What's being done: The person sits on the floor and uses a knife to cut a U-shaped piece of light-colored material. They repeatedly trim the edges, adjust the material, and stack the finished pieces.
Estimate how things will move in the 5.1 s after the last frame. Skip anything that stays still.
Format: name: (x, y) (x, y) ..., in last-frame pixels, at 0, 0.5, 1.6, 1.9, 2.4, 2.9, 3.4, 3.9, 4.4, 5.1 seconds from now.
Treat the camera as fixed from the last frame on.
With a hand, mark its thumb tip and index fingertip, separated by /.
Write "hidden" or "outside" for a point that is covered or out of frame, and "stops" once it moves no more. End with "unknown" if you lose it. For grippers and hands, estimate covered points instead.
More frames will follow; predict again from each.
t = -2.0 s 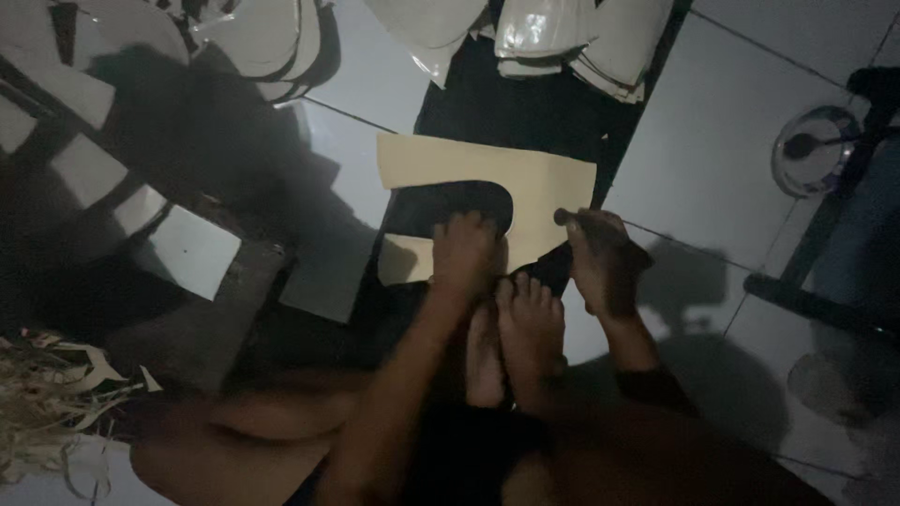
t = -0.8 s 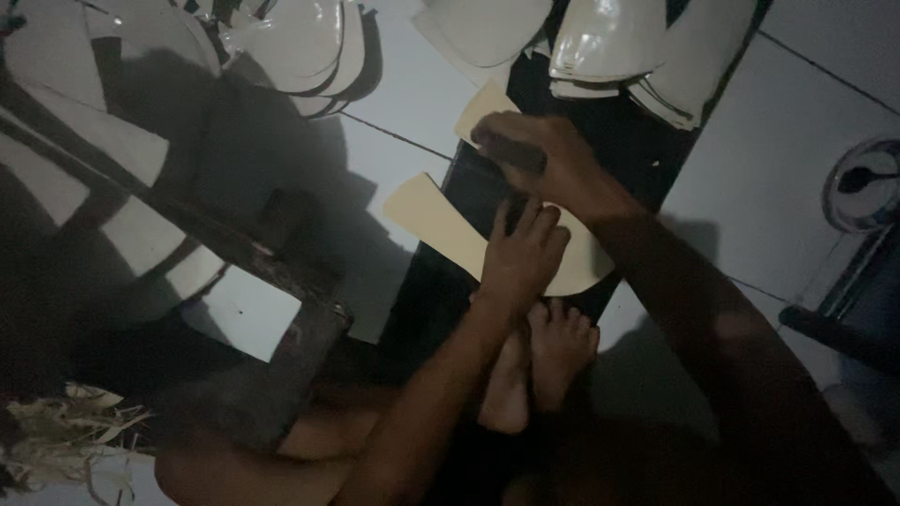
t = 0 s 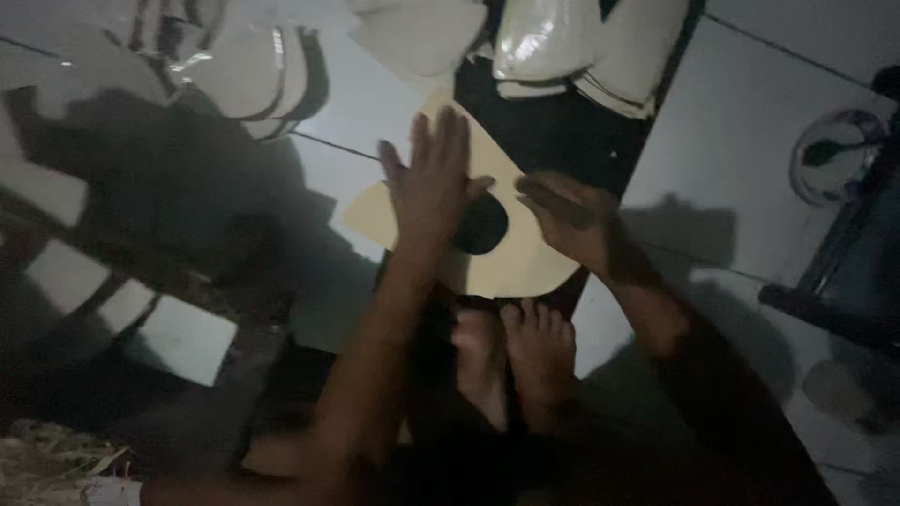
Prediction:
small dark hammer: (557, 202) (568, 268) (649, 296) (650, 306) stops
cream U-shaped shoe upper: (517, 242) (522, 246) (588, 272) (675, 288) (693, 197) outside (616, 13) stops
left hand: (494, 192)/(459, 124) (487, 176)/(455, 121) (522, 284)/(518, 256) (569, 399)/(574, 314) (500, 231)/(463, 141) (364, 453)/(292, 376) outside outside outside outside
right hand: (525, 205)/(518, 180) (543, 269)/(535, 246) (640, 311)/(653, 280) (630, 303)/(636, 241) (679, 242)/(698, 208) (663, 27)/outside (564, 124)/(582, 65) (553, 183)/(561, 143) (560, 212)/(561, 188) (527, 222)/(518, 191)

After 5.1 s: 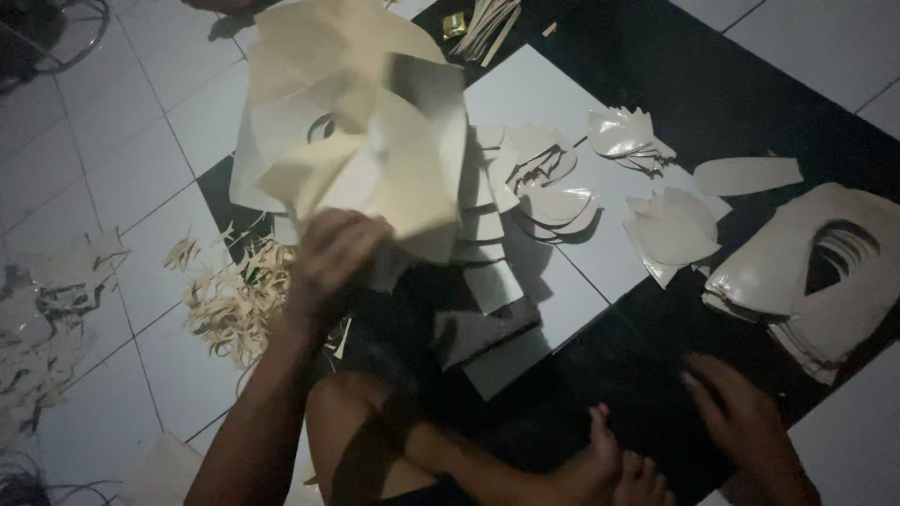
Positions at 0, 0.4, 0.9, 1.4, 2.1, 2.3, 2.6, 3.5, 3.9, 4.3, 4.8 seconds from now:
cream U-shaped shoe upper: (368, 176) (458, 271) (485, 219) (482, 296) (531, 373) (525, 438) (624, 457) (734, 404) (590, 301) (591, 304) (584, 313)
cream U-shaped shoe upper: (359, 105) (506, 167) (488, 163) (396, 181) (531, 239) (414, 167) (295, 140) hidden hidden hidden hidden
left hand: (384, 246)/(385, 230) (454, 345)/(475, 322) (491, 271)/(453, 166) (364, 210)/(395, 216) (450, 294)/(469, 258) (366, 216)/(383, 197) (356, 174)/(362, 134) (694, 459)/(681, 346) (585, 348)/(578, 323) (597, 359)/(599, 336) (665, 395)/(683, 372)
right hand: (686, 377)/(686, 354) (535, 310)/(552, 254) (511, 374)/(490, 325) (539, 395)/(519, 349) (561, 376)/(562, 355) (605, 490)/(604, 437) (742, 451)/(749, 429) (837, 464)/(826, 453) (698, 376)/(707, 360) (689, 395)/(691, 386) (703, 397)/(696, 384)

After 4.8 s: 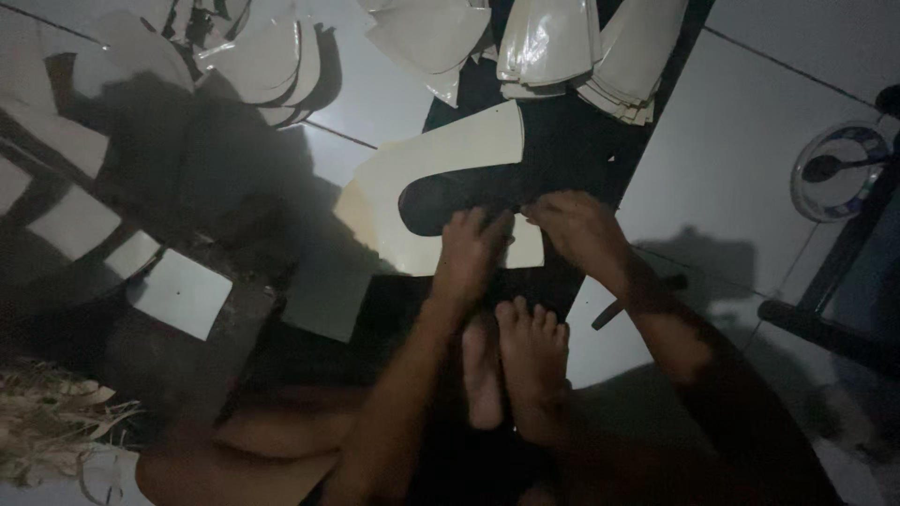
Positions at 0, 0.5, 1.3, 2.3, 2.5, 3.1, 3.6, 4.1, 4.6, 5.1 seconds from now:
small dark hammer: (636, 297) (636, 297) (669, 280) (625, 192) (606, 197) (600, 203) (591, 204) (582, 218) (577, 218) (573, 231)
cream U-shaped shoe upper: (388, 208) (387, 205) (437, 232) stops
left hand: (505, 239)/(510, 209) (499, 243)/(512, 225) (554, 219)/(564, 198) (546, 222)/(552, 206) (548, 221)/(551, 212) (545, 223)/(553, 209) (530, 232)/(536, 216) (532, 231)/(536, 218) (522, 235)/(526, 223) (526, 236)/(524, 226)
right hand: (537, 220)/(527, 211) (556, 231)/(529, 216) (644, 294)/(657, 280) (597, 203)/(596, 188) (591, 208)/(583, 180) (582, 216)/(573, 187) (580, 223)/(573, 200) (573, 231)/(565, 205) (572, 236)/(567, 215) (564, 245)/(554, 216)

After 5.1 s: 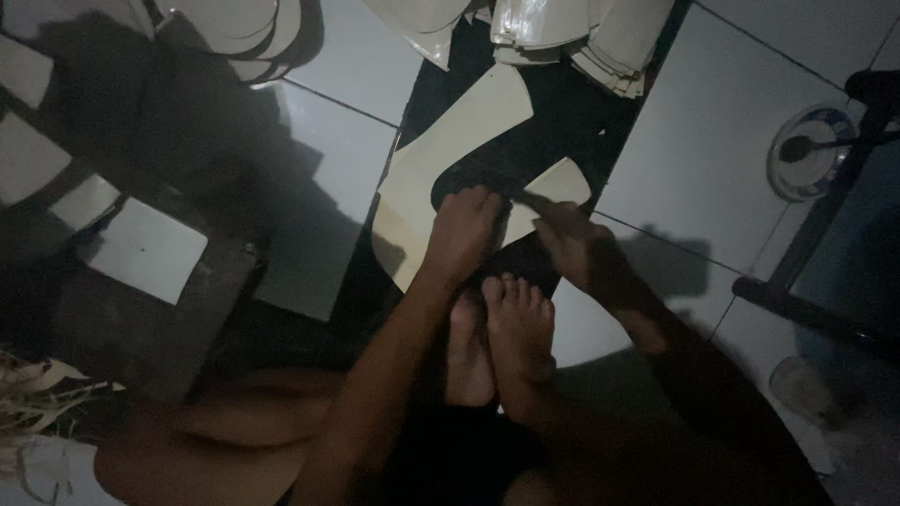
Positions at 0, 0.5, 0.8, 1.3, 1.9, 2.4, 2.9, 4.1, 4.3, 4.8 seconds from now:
small dark hammer: (551, 212) (547, 210) (538, 223) (536, 225) (526, 235) (552, 213) (598, 177) (535, 236) (525, 236) (536, 230)
left hand: (501, 217)/(499, 207) (484, 228)/(497, 216) (485, 229)/(498, 214) (478, 232)/(479, 223) (479, 238)/(481, 227) (472, 239)/(486, 221) (480, 233)/(484, 221) (479, 245)/(485, 231) (481, 243)/(481, 228) (476, 250)/(481, 231)
right hand: (540, 226)/(531, 196) (538, 229)/(537, 213) (533, 235)/(520, 202) (532, 240)/(523, 216) (520, 251)/(507, 211) (544, 232)/(537, 213) (578, 198)/(581, 190) (524, 249)/(511, 219) (519, 251)/(506, 212) (522, 249)/(510, 210)

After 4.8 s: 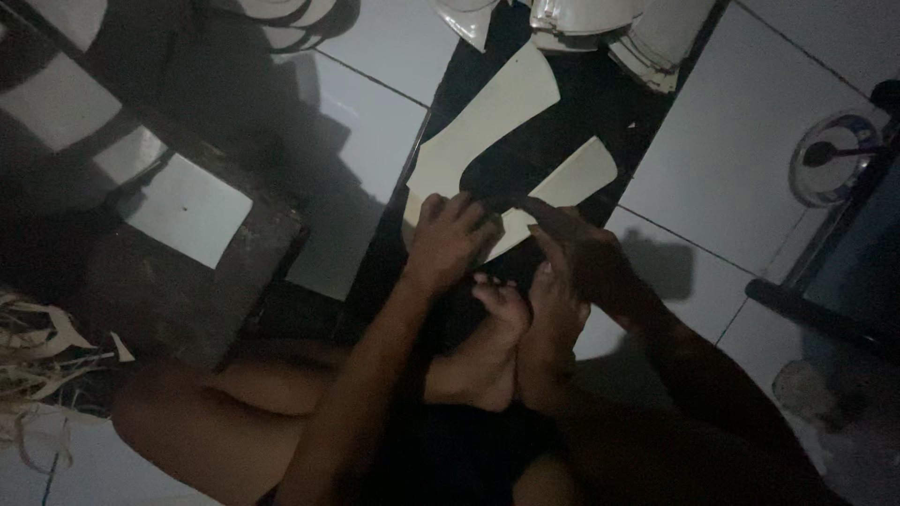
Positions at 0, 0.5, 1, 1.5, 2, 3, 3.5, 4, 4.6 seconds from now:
small dark hammer: (554, 221) (537, 232) (531, 235) (530, 231) (519, 236) (708, 265) outside (597, 249) (590, 227)
cream U-shaped shoe upper: (435, 190) (435, 186) (437, 184) (444, 178) (441, 179) (462, 213) (466, 223) (484, 248) (501, 215)
left hand: (489, 241)/(495, 222) (491, 237)/(498, 223) (485, 243)/(494, 229) (474, 237)/(480, 224) (479, 230)/(478, 218) (434, 178)/(406, 151) (426, 180)/(418, 180) (468, 228)/(467, 199) (502, 207)/(497, 186)
right hand: (538, 240)/(530, 200) (529, 245)/(515, 211) (525, 248)/(511, 212) (522, 247)/(512, 220) (513, 253)/(503, 222) (690, 289)/(686, 252) (800, 263)/(811, 200) (582, 269)/(593, 253) (572, 243)/(578, 234)

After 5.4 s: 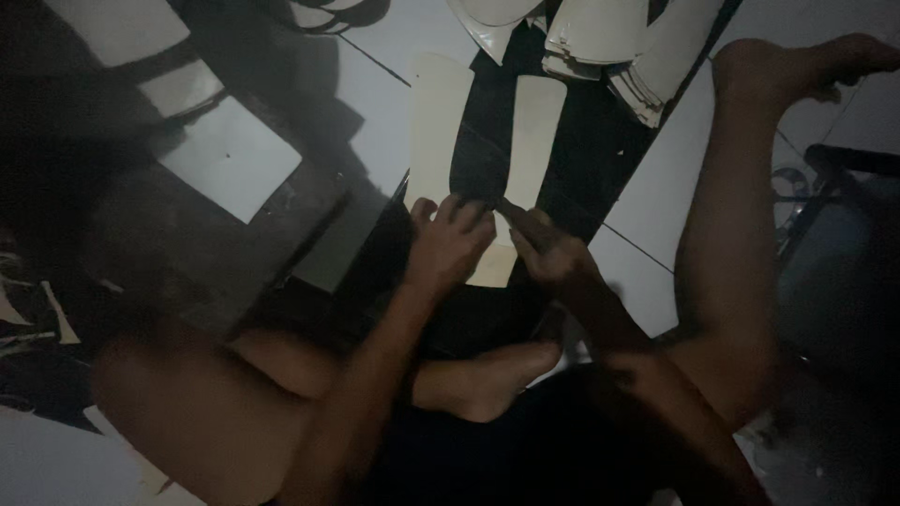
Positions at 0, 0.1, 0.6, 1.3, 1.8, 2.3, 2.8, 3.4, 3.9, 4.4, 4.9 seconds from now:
small dark hammer: (526, 225) (530, 223) (533, 221) (529, 221) (525, 234) (551, 234) (552, 236) (548, 238) (533, 243) (536, 238) (579, 232)
cream U-shaped shoe upper: (492, 242) (497, 245) (493, 245) (494, 243) (490, 248) (513, 248) (514, 251) (510, 248) (498, 250) (499, 247) (526, 259)
left hand: (477, 240)/(489, 225) (478, 243)/(487, 230) (476, 231)/(484, 230) (478, 231)/(480, 223) (491, 233)/(483, 222) (501, 241)/(505, 220) (496, 246)/(504, 233) (491, 240)/(498, 233) (484, 239)/(487, 223) (483, 240)/(487, 229) (500, 269)/(493, 256)
right hand: (523, 234)/(518, 213) (525, 235)/(520, 212) (526, 235)/(522, 214) (521, 239)/(523, 222) (516, 248)/(517, 231) (539, 253)/(537, 231) (537, 247)/(537, 228) (535, 254)/(536, 240) (522, 255)/(528, 240) (517, 249)/(518, 230) (554, 226)/(574, 201)

